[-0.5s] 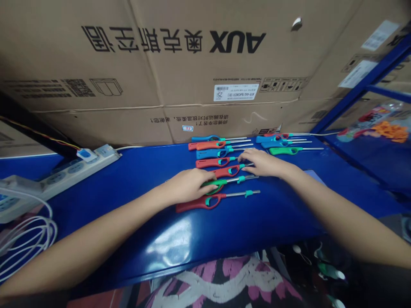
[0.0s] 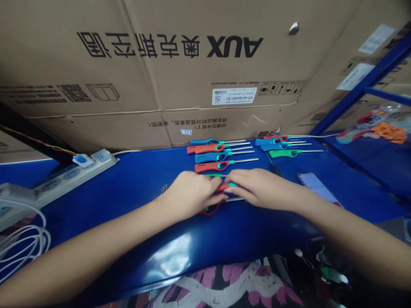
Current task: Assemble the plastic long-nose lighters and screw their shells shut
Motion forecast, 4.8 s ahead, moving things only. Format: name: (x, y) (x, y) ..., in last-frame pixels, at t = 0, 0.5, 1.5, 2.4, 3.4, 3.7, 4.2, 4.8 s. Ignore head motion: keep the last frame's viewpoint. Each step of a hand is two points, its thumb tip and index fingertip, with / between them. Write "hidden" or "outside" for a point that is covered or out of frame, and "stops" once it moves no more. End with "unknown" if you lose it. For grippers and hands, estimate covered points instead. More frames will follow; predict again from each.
red long-nose lighter: (223, 187) (205, 206) (202, 180) stops
red long-nose lighter: (217, 166) (217, 166) (220, 196) (205, 188) stops
blue long-nose lighter: (217, 157) (217, 157) (217, 157) (217, 161) (210, 170) (207, 175) stops
blue long-nose lighter: (216, 154) (216, 154) (216, 154) (216, 154) (216, 154) (217, 156) (223, 179) (210, 168)
left hand: (222, 196)/(214, 187) (195, 215)/(193, 211) (218, 205)/(207, 202) (215, 174)/(214, 160) (213, 179)/(205, 177) (213, 168)/(215, 163) (215, 191)/(209, 184) (211, 175)/(205, 171)
right hand: (228, 190)/(232, 190) (247, 204)/(255, 207) (236, 199)/(242, 202) (227, 166)/(229, 163) (230, 152)/(229, 155) (229, 155)/(230, 154) (226, 184)/(235, 187) (230, 152)/(227, 150)

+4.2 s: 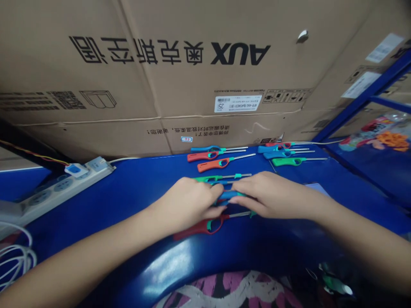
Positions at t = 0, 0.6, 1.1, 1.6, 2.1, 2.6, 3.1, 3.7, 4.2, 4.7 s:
blue long-nose lighter: (228, 196) (213, 180) (205, 166) stops
orange long-nose lighter: (218, 163) (219, 164) (223, 180) (210, 190) (204, 174) stops
red long-nose lighter: (207, 156) (207, 156) (207, 156) (207, 156) (213, 154) (224, 208) (219, 237) (222, 276) (224, 258) (230, 302)
left hand: (220, 207)/(212, 199) (214, 187)/(207, 183) (218, 186)/(207, 184) (206, 199)/(189, 198) (208, 167)/(206, 155) (218, 216)/(212, 214) (207, 241)/(198, 237) (202, 273)/(202, 277) (217, 261)/(210, 258) (207, 303)/(206, 307)
right hand: (232, 202)/(241, 205) (233, 162)/(230, 158) (230, 187)/(234, 187) unknown

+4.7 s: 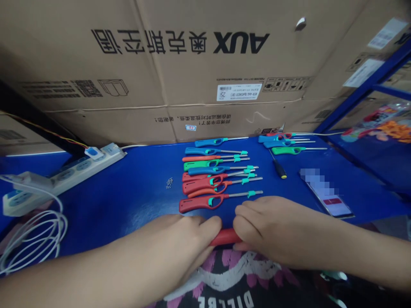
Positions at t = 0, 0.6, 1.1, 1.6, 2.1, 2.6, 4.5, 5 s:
red long-nose lighter: (223, 237) (226, 242) (189, 246) (205, 230) (212, 156) (207, 153) stops
green long-nose lighter: (292, 151) (292, 151) (292, 151) (292, 151) (292, 151) (292, 151) (234, 206) (226, 231)
right hand: (236, 244)/(242, 234) (234, 256)/(250, 243) (267, 233)/(282, 237) (251, 231)/(267, 227) (224, 145)/(224, 138) (228, 149)/(229, 148) (253, 207)/(262, 210) (241, 243)/(251, 240)

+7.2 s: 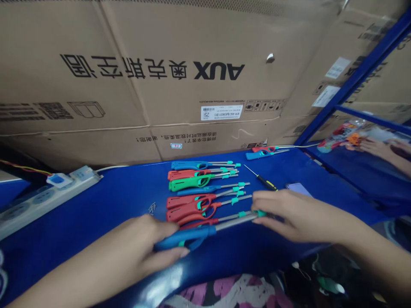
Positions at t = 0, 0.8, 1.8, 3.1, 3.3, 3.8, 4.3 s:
blue long-nose lighter: (193, 237) (205, 178) (198, 187) (198, 187) (198, 187) (198, 187) hidden
blue long-nose lighter: (261, 154) (263, 158) (196, 235) (201, 198) (201, 198) (201, 198) hidden
red long-nose lighter: (265, 149) (265, 149) (265, 149) (212, 254) (208, 265) (193, 242) (195, 194)
red long-nose lighter: (194, 225) (194, 225) (194, 225) (194, 225) (194, 225) (196, 236) (198, 246)
left hand: (181, 249)/(174, 247) (200, 182)/(194, 177) unknown
right hand: (256, 221)/(260, 223) (268, 163)/(267, 159) (264, 220)/(256, 214) (232, 255)/(238, 250) (225, 283)/(234, 268) (242, 226)/(242, 225) (212, 223)/(215, 210)

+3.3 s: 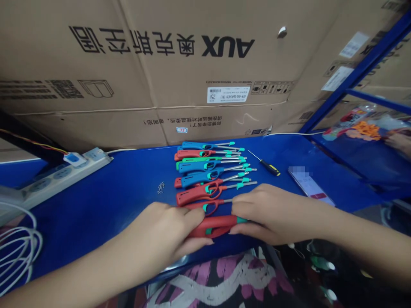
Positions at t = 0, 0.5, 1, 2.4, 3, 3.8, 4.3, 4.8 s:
red long-nose lighter: (215, 226) (201, 210) (201, 174) stops
red long-nose lighter: (204, 208) (204, 209) (204, 209) (209, 220) (212, 208) (206, 212) (199, 219) (209, 214)
metal lighter nozzle with igniter: hidden hidden hidden hidden hidden (237, 207) (226, 215) (242, 211)
left hand: (207, 244)/(196, 234) (194, 224)/(184, 215) (203, 210)/(200, 201) (210, 231)/(212, 215) (213, 219)/(212, 202) (209, 217)/(205, 206) (213, 217)/(213, 209) (209, 226)/(211, 198)
right hand: (231, 237)/(238, 229) (246, 196)/(245, 198) (217, 197)/(220, 187) (214, 231)/(216, 217) (232, 208)/(233, 207) (234, 205)/(233, 208) (213, 227)/(219, 212) (224, 214)/(225, 208)

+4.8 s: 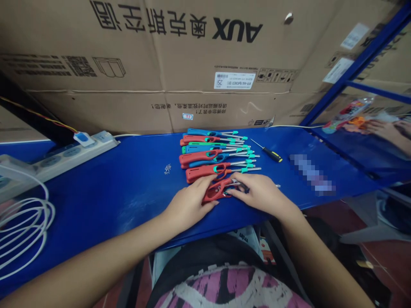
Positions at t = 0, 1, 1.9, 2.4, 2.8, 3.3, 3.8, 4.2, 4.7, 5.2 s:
red long-nose lighter: (212, 171) (212, 171) (212, 171) (212, 171) (215, 171) (215, 192) (216, 192) (219, 188) stops
red long-nose lighter: (215, 190) (217, 187) (198, 194) (141, 141) (136, 143) stops
metal lighter nozzle with igniter: (247, 186) hidden (286, 139) stops
left hand: (215, 202)/(217, 176) (210, 195)/(224, 178) (183, 200)/(198, 192) (141, 146)/(145, 138) (209, 183)/(215, 167) (209, 198)/(216, 189) (215, 199)/(216, 189) (218, 196)/(218, 185) (207, 177)/(207, 166) (212, 195)/(210, 189)

